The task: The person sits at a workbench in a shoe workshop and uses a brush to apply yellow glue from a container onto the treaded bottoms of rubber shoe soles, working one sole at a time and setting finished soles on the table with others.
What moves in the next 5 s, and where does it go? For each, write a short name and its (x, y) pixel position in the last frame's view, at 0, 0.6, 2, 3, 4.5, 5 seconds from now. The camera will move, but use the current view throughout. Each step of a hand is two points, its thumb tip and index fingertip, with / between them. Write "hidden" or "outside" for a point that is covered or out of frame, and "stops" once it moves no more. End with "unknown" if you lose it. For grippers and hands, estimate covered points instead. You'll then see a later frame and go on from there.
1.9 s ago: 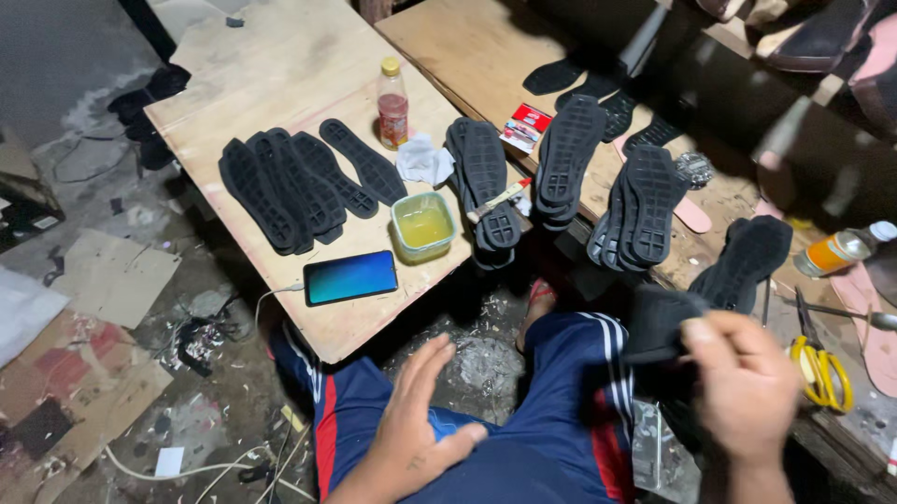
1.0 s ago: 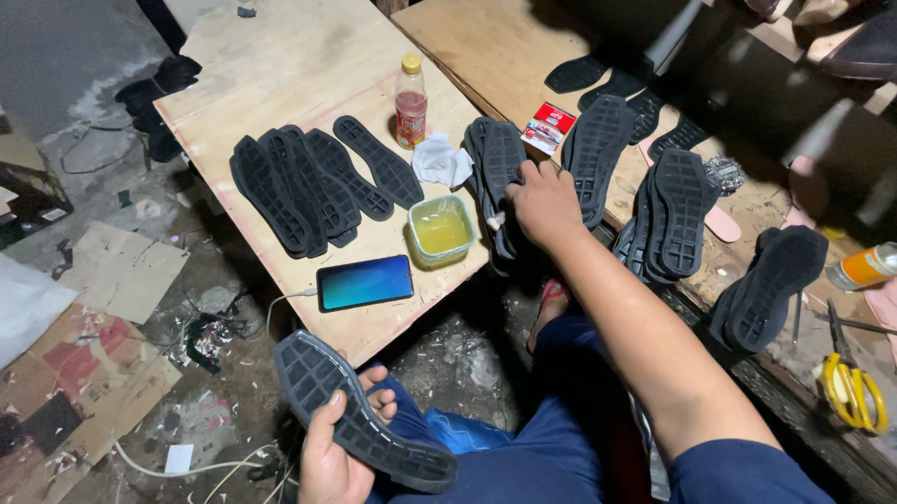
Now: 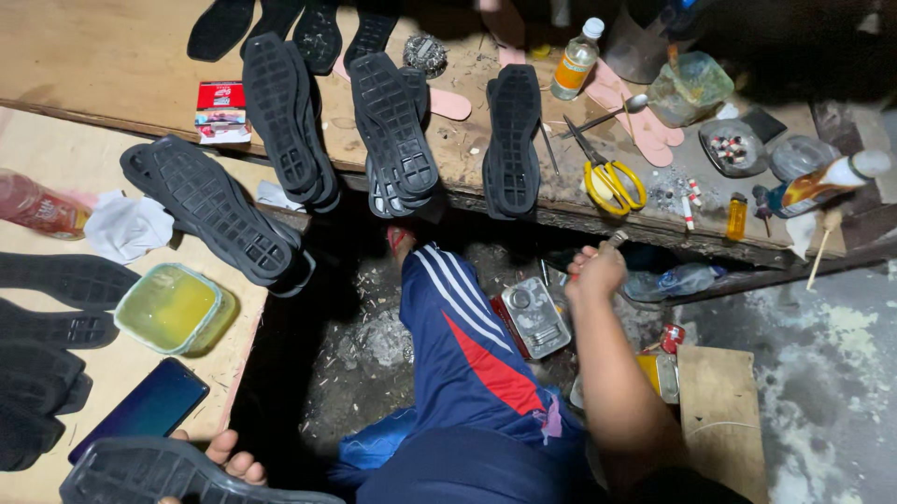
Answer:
black rubber shoe sole: (196, 483) (137, 498) (167, 494) (132, 491) outside outside
brush with cream and red handle: (600, 256) (585, 247) (565, 244) (488, 235) (568, 242) (588, 242)
left hand: (149, 457)/(173, 385) (123, 460)/(173, 409) (132, 465)/(177, 402) (111, 468)/(161, 403) (105, 480)/(157, 406) outside/(153, 429)
right hand: (601, 234)/(595, 231) (591, 221)/(584, 217) (585, 210)/(591, 207) (474, 222)/(483, 229) (570, 223)/(560, 234) (582, 228)/(605, 212)

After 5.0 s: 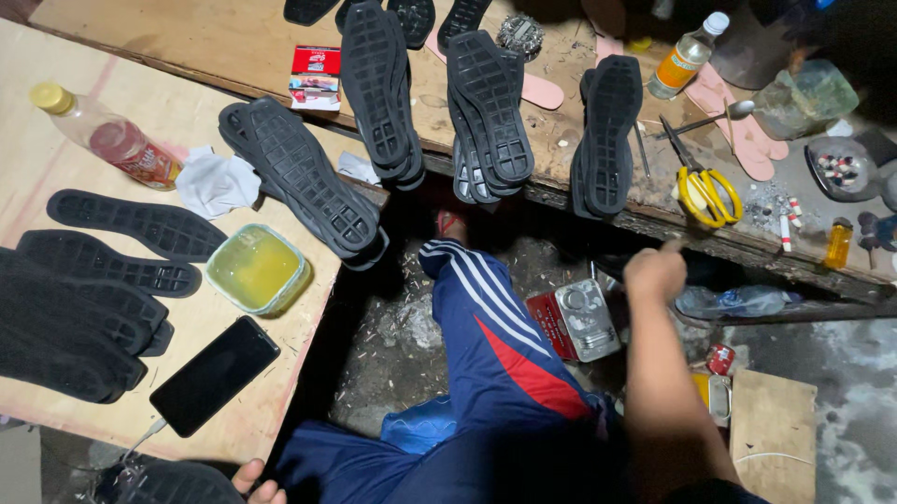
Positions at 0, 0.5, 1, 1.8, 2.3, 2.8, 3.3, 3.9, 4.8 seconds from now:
black rubber shoe sole: (189, 486) (228, 478) (304, 458) (348, 414) (303, 479) outside outside (265, 486) (289, 475)
brush with cream and red handle: (662, 258) (644, 255) (476, 281) (413, 346) (367, 252) (261, 236) (264, 240) (355, 320) (362, 365)
left hand: (172, 458)/(222, 388) (146, 502)/(232, 403) (234, 459)/(287, 382) (290, 409)/(324, 346) (237, 485)/(283, 403) outside/(248, 431) outside/(239, 424) outside/(273, 405) outside/(318, 420)
right hand: (653, 242)/(680, 228) (634, 234)/(628, 231) (479, 287)/(478, 270) (414, 358)/(396, 343) (355, 270)/(345, 261) (258, 258)/(254, 240) (266, 251)/(256, 237) (339, 349)/(324, 333) (337, 385)/(319, 372)

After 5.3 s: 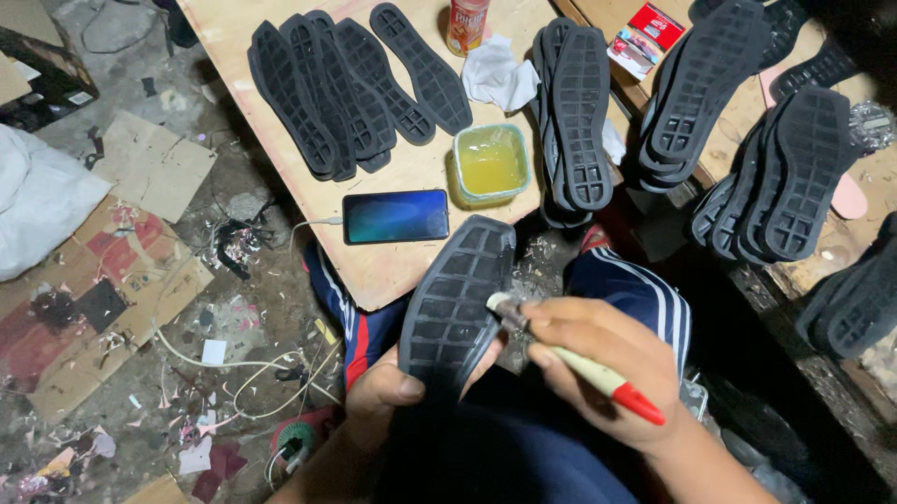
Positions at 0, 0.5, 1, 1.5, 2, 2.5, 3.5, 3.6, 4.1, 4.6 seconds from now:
black rubber shoe sole: (447, 333) (434, 343) (417, 346) (411, 296) (392, 287) (439, 293) (474, 289) (472, 292) (471, 286) (415, 291)
brush with cream and red handle: (576, 358) (597, 213) (512, 152) (572, 177) (575, 179) (599, 246) (561, 352) (555, 371) (537, 403) (567, 171)
left hand: (413, 380)/(481, 330) (411, 366)/(446, 293) (395, 404)/(396, 299) (384, 363)/(415, 260) (393, 346)/(376, 228) (411, 357)/(442, 245) (452, 343)/(479, 235) (452, 336)/(484, 231) (444, 317)/(472, 230) (376, 300)/(426, 256)
right hand: (538, 352)/(543, 329) (567, 218)/(562, 198) (502, 164)/(506, 150) (563, 175)/(557, 173) (567, 181)/(552, 174) (588, 253)/(583, 234) (531, 346)/(543, 326) (529, 378)/(531, 355) (522, 395)/(520, 371) (558, 180)/(558, 168)

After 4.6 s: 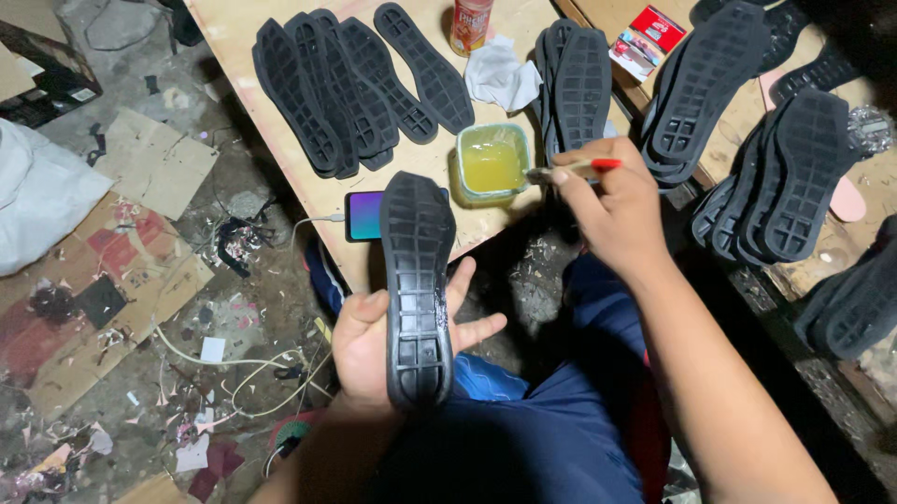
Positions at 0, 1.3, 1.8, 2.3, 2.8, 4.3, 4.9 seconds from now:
black rubber shoe sole: (418, 287) (452, 280) (456, 261) (483, 249) (486, 231) (533, 246) (516, 234)
brush with cream and red handle: (569, 171) (568, 230) (635, 267) (581, 312) (588, 342) (598, 428) (591, 410)
left hand: (379, 296)/(429, 252) (422, 325)/(467, 244) (431, 287)/(456, 214) (462, 281)/(489, 195) (467, 273)/(482, 180) (505, 269)/(530, 165) (481, 257)/(514, 160)
right hand: (561, 179)/(561, 168) (562, 233)/(541, 238) (660, 271)/(617, 257) (551, 326)/(554, 305) (546, 351)/(554, 328) (560, 434)/(560, 413) (566, 416)/(567, 398)

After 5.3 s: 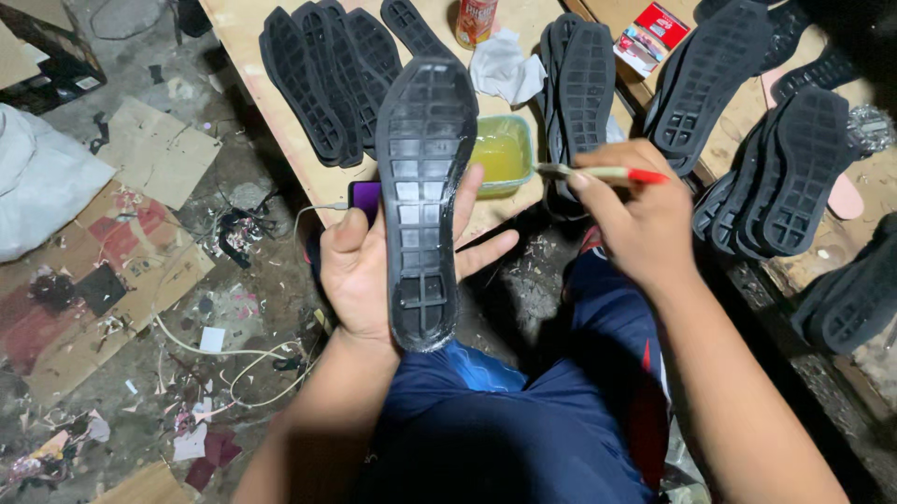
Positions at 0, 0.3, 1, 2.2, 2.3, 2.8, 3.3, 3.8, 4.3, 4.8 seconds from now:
black rubber shoe sole: (423, 203) (384, 231) (414, 241) (479, 236) (475, 241) (500, 266) (499, 283) (487, 285) (462, 326) (421, 300)
brush with cream and red handle: (598, 174) (519, 146) (559, 180) (537, 329) (522, 368) (574, 290) (601, 228) (541, 303) (558, 199) (515, 144)
left hand: (344, 215)/(430, 151) (294, 258)/(393, 178) (335, 250)/(412, 181) (386, 228)/(457, 166) (374, 225)/(453, 165) (394, 240)/(502, 196) (392, 246)/(507, 221) (391, 236)/(501, 213) (373, 252)/(496, 243) (332, 252)/(440, 220)
right hand: (577, 185)/(582, 170) (502, 160)/(514, 147) (554, 175)/(554, 172) (500, 328)/(512, 310) (489, 354)/(501, 337) (529, 295)/(538, 276) (554, 248)/(558, 224) (501, 310)/(509, 293) (555, 195)/(549, 179) (504, 160)/(505, 144)

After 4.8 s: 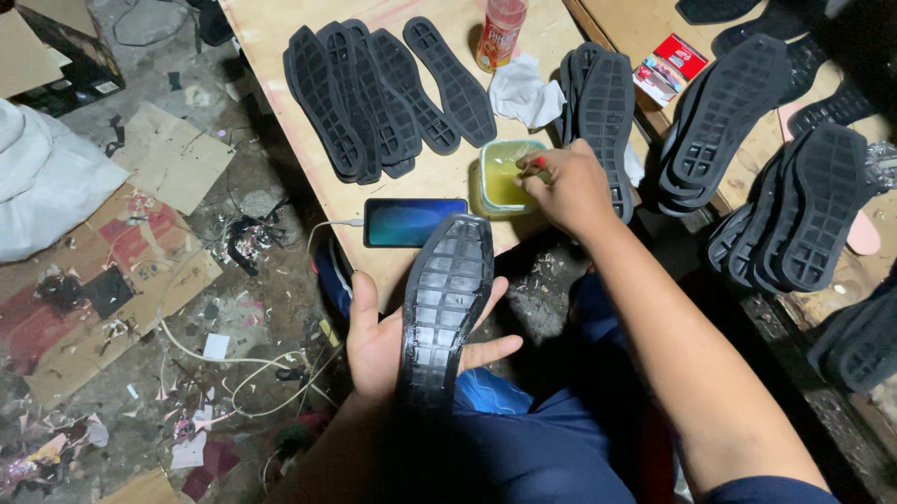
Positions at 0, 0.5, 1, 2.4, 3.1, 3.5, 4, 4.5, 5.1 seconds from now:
black rubber shoe sole: (439, 325) (454, 322) (502, 314) (488, 328) (421, 324) (451, 319) (481, 322) (475, 330) (471, 327)
brush with cream and red handle: (533, 168) (590, 180) (588, 249) (576, 286) (532, 164) (585, 194) (576, 250) (577, 257) (616, 243)
left hand: (352, 275)/(460, 245) (378, 275)/(449, 229) (431, 281)/(500, 229) (408, 276)/(513, 252) (316, 275)/(447, 231) (373, 259)/(469, 232) (427, 277)/(490, 234) (423, 286)/(492, 245) (406, 297)/(477, 246)
right hand: (521, 184)/(522, 168) (574, 181)/(577, 173) (562, 255)/(567, 242) (538, 294)/(543, 279) (517, 176)/(527, 162) (579, 189)/(573, 186) (545, 253)/(554, 240) (545, 252)/(554, 238) (577, 238)/(589, 230)

